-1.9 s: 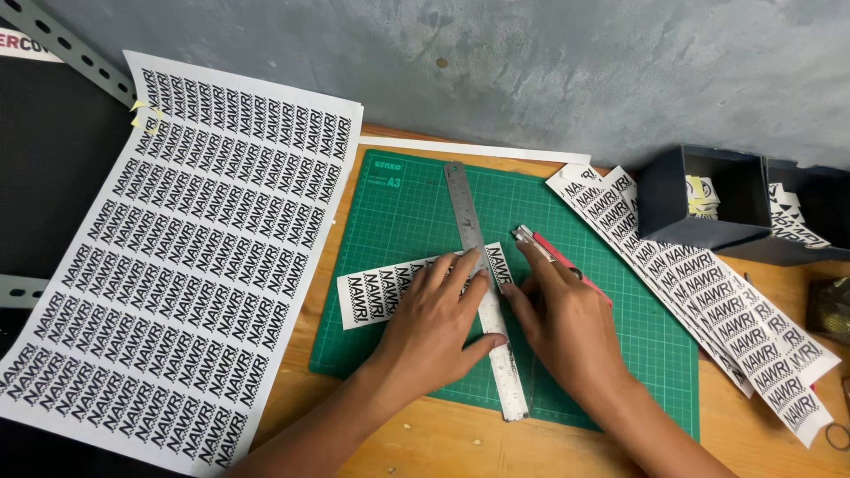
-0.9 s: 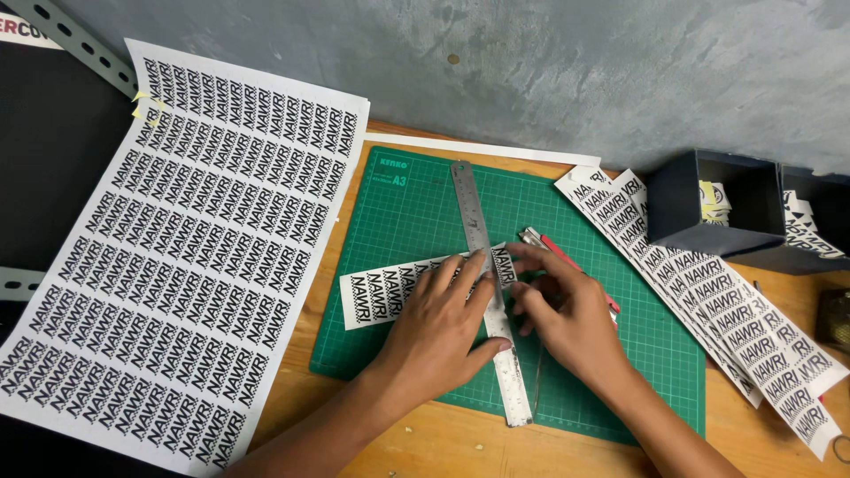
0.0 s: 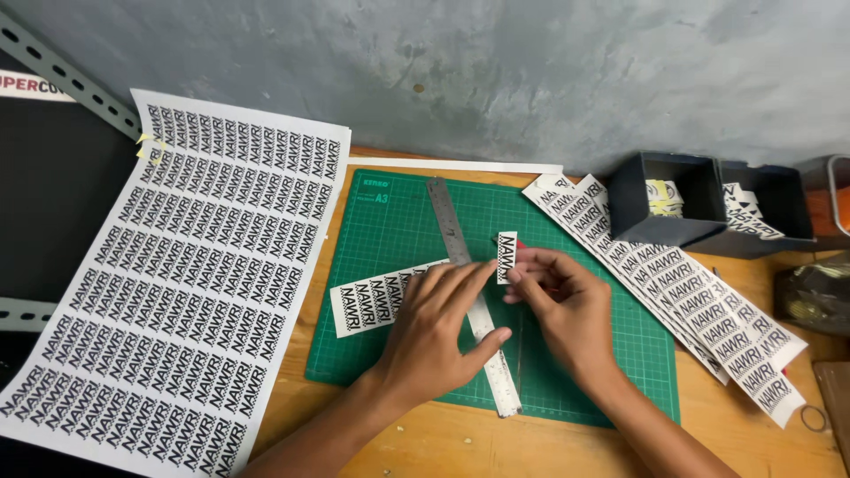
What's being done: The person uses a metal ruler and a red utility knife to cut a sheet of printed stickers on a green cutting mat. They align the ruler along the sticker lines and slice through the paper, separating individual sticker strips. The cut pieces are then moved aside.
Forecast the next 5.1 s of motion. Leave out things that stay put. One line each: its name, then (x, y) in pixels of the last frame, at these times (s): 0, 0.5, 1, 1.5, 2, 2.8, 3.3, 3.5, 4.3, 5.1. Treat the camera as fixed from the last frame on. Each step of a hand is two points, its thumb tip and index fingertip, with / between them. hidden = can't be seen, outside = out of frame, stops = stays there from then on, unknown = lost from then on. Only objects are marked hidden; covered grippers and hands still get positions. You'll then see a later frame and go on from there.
red utility knife: (523, 247) (523, 247) (523, 247) (523, 247) (533, 265) (547, 252) (544, 255) (541, 257) stops
short strip of NAWRI stickers: (389, 297) (413, 297) (413, 297) (413, 297) (400, 297) (413, 285) stops
single NAWRI sticker: (506, 258) (668, 249) (788, 230) hidden hidden hidden hidden hidden hidden hidden
left hand: (509, 330)/(496, 264) (660, 372)/(661, 258) (778, 310)/(784, 213) (634, 346)/(659, 264) (486, 338)/(452, 265) (499, 331)/(469, 256) stops
right hand: (512, 273)/(515, 258) (657, 275)/(660, 264) (783, 239)/(785, 227) (656, 279)/(662, 260) (543, 287)/(552, 253) (536, 266)/(548, 227) (536, 266)/(543, 219) (535, 268)/(541, 221) (528, 269)/(532, 222) (527, 269)/(531, 222)

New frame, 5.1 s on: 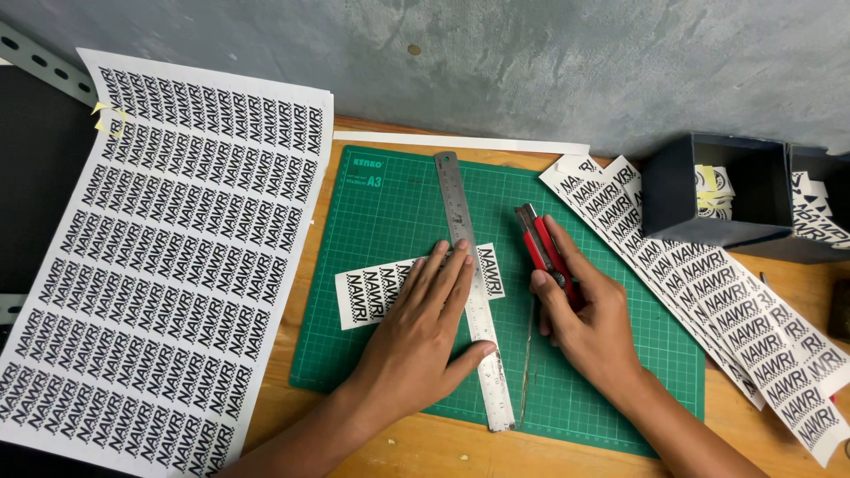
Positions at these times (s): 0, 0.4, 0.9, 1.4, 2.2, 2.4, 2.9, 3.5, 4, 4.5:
red utility knife: (547, 255) (546, 255) (546, 256) (546, 256) (545, 255) (545, 254) (534, 255) (534, 261) (495, 280) (500, 281)
short strip of NAWRI stickers: (401, 285) (401, 286) (402, 287) (401, 287) (401, 287) (400, 287) (391, 290) (387, 293) (383, 296) (381, 297)
right hand: (535, 275)/(543, 217) (535, 274)/(543, 216) (535, 275)/(543, 217) (535, 275)/(542, 217) (534, 275)/(542, 217) (534, 275)/(542, 217) (541, 280)/(530, 220) (538, 280)/(532, 221) (501, 305)/(495, 247) (500, 303)/(498, 257)

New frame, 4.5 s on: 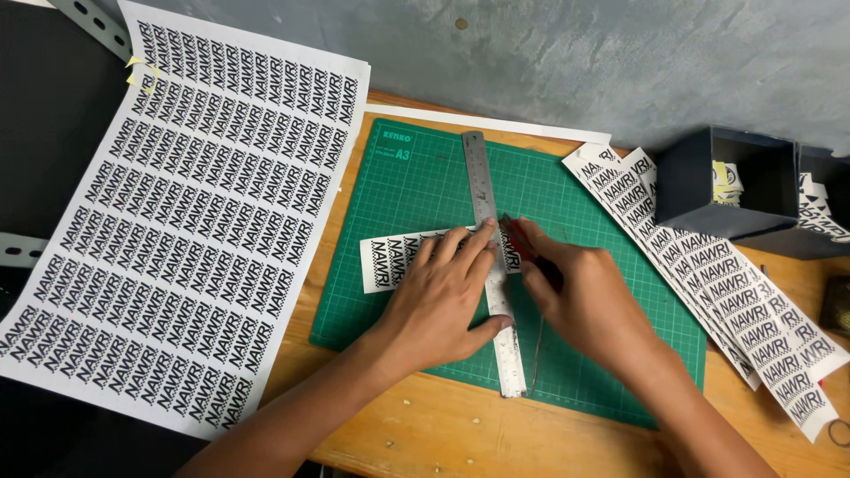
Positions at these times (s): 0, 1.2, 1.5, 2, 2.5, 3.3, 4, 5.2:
metal ruler: (494, 263) (493, 263) (494, 263) (493, 263) (493, 263) (494, 264) (512, 265) (512, 265)
red utility knife: (529, 251) (533, 308) (558, 301) (559, 301) (538, 295) (555, 292) (650, 287) (760, 274)
short strip of NAWRI stickers: (414, 259) (414, 257) (415, 257) (413, 258) (412, 258) (419, 256) (436, 258) (436, 258)
single NAWRI sticker: hidden (510, 247) (510, 247) (510, 247) (511, 246) (538, 240) (671, 210) hidden
left hand: (503, 327)/(490, 252) (512, 320)/(496, 247) (513, 320)/(494, 253) (514, 320)/(495, 250) (513, 322)/(495, 251) (528, 322)/(533, 242) (609, 341)/(666, 244) (708, 309)/(790, 216)
right hand: (524, 274)/(522, 232) (539, 340)/(526, 288) (566, 321)/(553, 288) (573, 321)/(555, 278) (547, 320)/(526, 256) (572, 311)/(545, 254) (659, 312)/(675, 239) (753, 297)/(795, 213)

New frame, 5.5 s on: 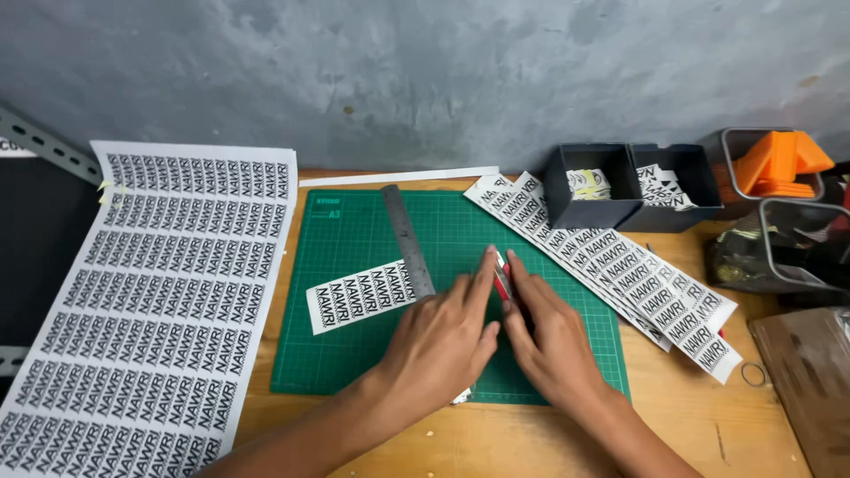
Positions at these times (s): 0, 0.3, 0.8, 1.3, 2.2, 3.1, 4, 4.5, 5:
red utility knife: (505, 284) (483, 302) (482, 300) (477, 301) (463, 321) (473, 251) stops
short strip of NAWRI stickers: (361, 295) (353, 300) (380, 290) stops
left hand: (499, 325)/(494, 248) (451, 345)/(411, 266) (462, 332)/(429, 265) (447, 334)/(420, 268) (440, 325)/(417, 261) (442, 322)/(416, 255) (446, 324)/(418, 254) stops
right hand: (508, 305)/(508, 252) (478, 322)/(483, 269) (477, 319)/(480, 270) (474, 320)/(476, 273) (456, 339)/(456, 290) (463, 263)/(469, 224) stops

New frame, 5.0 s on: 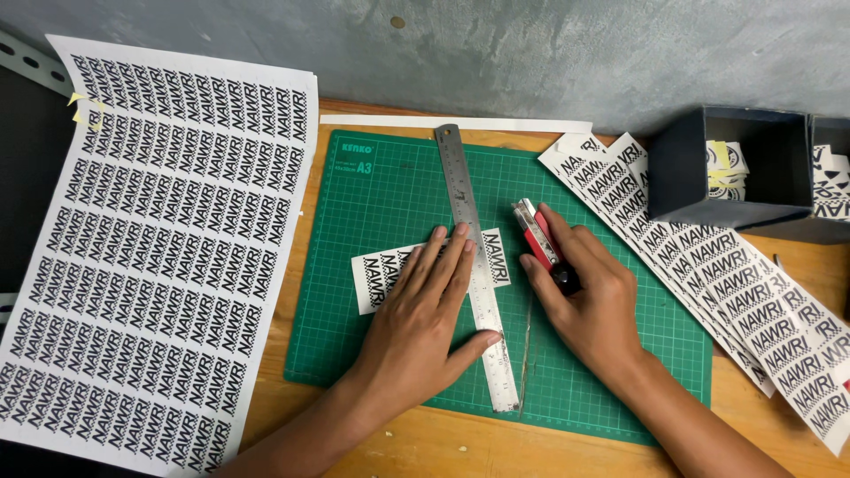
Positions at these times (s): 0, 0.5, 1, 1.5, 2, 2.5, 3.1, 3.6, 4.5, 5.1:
red utility knife: (542, 243) (542, 244) (542, 243) (541, 243) (541, 243) (541, 243) (541, 243) (541, 243) (515, 265) (502, 259)
short strip of NAWRI stickers: (418, 271) (418, 270) (419, 270) (409, 269) (406, 268) (406, 267) (406, 267) (407, 267) (400, 270) (394, 267)
left hand: (502, 334)/(475, 244) (502, 334)/(474, 243) (502, 333)/(474, 244) (502, 335)/(474, 253) (501, 336)/(475, 258) (499, 335)/(476, 258) (498, 336)/(474, 258) (501, 338)/(474, 259) (498, 342)/(473, 262) (488, 349)/(468, 264)
right hand: (526, 259)/(541, 207) (527, 260)/(542, 207) (526, 259)/(541, 207) (525, 259)/(540, 208) (525, 258)/(540, 207) (525, 258)/(540, 208) (524, 259)/(539, 209) (525, 259)/(540, 207) (517, 289)/(510, 236) (511, 276)/(497, 237)

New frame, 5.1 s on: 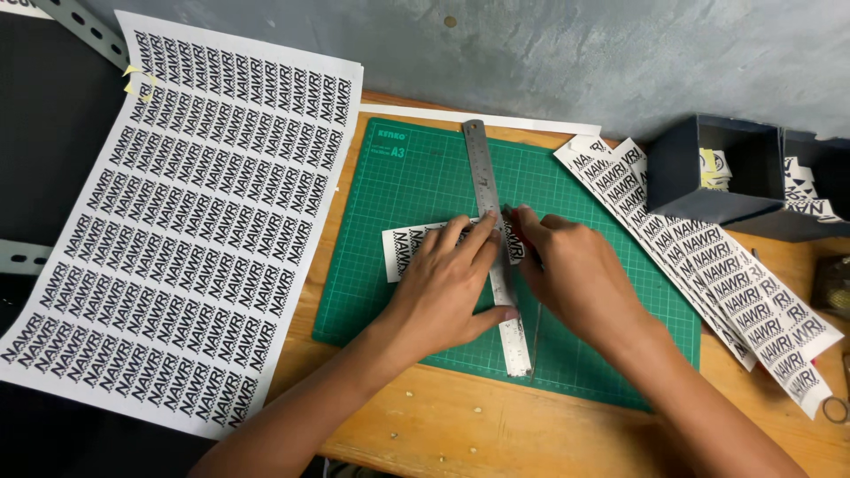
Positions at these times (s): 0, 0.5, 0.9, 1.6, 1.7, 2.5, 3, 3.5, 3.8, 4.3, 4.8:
red utility knife: (523, 239) (515, 241) (526, 285) (592, 277) (593, 275) (610, 273) (740, 267) (834, 232) (803, 246) (575, 265) (569, 260)
short strip of NAWRI stickers: (422, 244) (421, 244) (421, 245) (431, 248) (431, 248) (436, 246) (454, 252) (454, 252) (454, 252) (446, 254) (468, 249)
single NAWRI sticker: hidden hidden (517, 237) (541, 250) (541, 249) (575, 235) (725, 199) outside hidden hidden hidden
left hand: (508, 319)/(494, 240) (509, 319)/(493, 244) (514, 312)/(496, 240) (518, 310)/(521, 253) (518, 310)/(521, 252) (535, 310)/(571, 247) (643, 304)/(719, 202) (779, 282)/outside (721, 285)/(816, 195) (524, 331)/(516, 260) (516, 317)/(509, 252)
right hand: (531, 254)/(519, 219) (539, 272)/(520, 230) (538, 318)/(527, 264) (593, 300)/(583, 250) (595, 301)/(583, 245) (614, 295)/(590, 230) (733, 271)/(736, 199) (826, 252)/outside (795, 264)/(842, 196) (574, 290)/(572, 235) (570, 285)/(570, 233)

